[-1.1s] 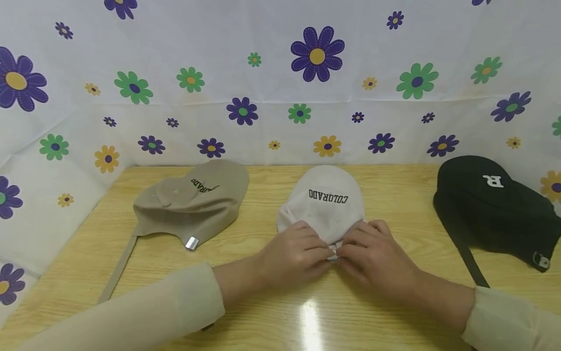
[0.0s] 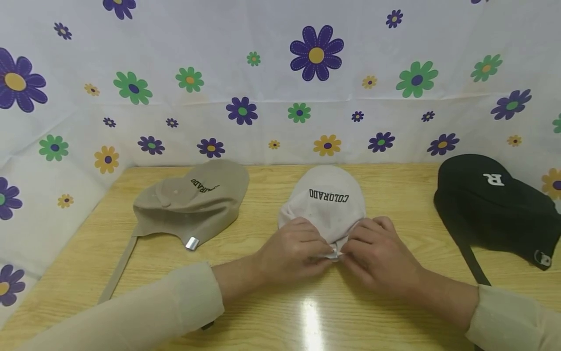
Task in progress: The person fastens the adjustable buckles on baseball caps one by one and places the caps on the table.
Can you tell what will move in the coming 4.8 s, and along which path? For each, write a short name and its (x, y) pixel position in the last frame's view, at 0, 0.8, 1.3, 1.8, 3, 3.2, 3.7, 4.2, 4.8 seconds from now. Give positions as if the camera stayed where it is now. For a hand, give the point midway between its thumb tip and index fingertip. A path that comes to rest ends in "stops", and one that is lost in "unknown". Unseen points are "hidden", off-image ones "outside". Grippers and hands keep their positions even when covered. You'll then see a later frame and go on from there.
left hand: (320, 252) (302, 244) (301, 233) (307, 232) (314, 234) (313, 232) (311, 233) (318, 245) (325, 250)
right hand: (329, 251) (332, 248) (331, 249) (329, 243) (331, 240) (332, 239) (333, 236) (322, 242) (323, 248)

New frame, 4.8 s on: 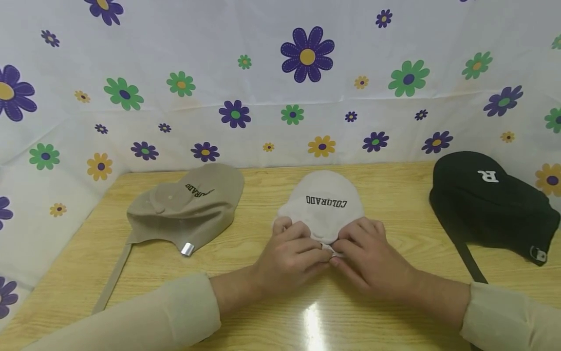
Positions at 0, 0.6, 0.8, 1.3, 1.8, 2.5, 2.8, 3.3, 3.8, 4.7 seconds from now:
white COLORADO baseball cap: (321, 208) (321, 207) (320, 206) (322, 205) (320, 205) (317, 208) (314, 208) (291, 206) (266, 208) (224, 209)
khaki baseball cap: (186, 206) (186, 206) (186, 206) (186, 206) (186, 206) (186, 206) (186, 206) (186, 206) (172, 208) (133, 210)
left hand: (321, 252) (315, 247) (314, 247) (312, 248) (303, 246) (304, 234) (298, 234) (278, 234) (252, 233) (214, 238)
right hand: (319, 251) (323, 245) (324, 247) (325, 246) (329, 249) (347, 239) (375, 233) (414, 218) (453, 198) (475, 199)

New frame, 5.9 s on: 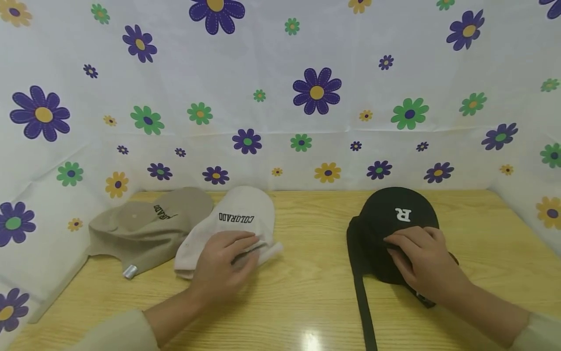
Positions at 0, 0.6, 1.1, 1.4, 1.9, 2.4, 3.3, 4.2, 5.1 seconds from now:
black baseball cap with white R: (398, 235) (360, 235) (337, 233) (335, 233) (333, 235) (337, 235) (338, 234) (334, 237) (329, 233)
left hand: (251, 242) (284, 250) (303, 278) (301, 289) unknown
right hand: (372, 243) (336, 244) (313, 243) (314, 244) (341, 250) (345, 281) (354, 282) (342, 287) (335, 270)

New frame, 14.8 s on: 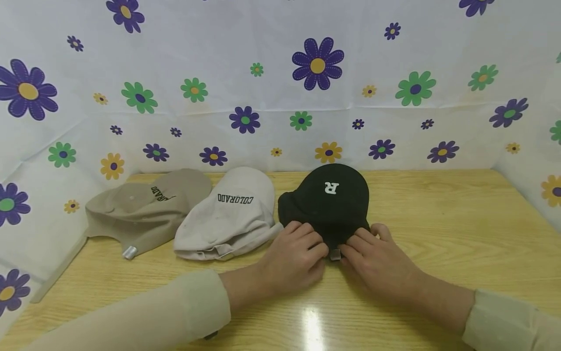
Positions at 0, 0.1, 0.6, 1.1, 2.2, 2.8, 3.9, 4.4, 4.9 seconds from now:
right hand: (329, 248) (329, 250) (326, 255) (326, 255) (337, 257) (327, 257) (330, 258) stops

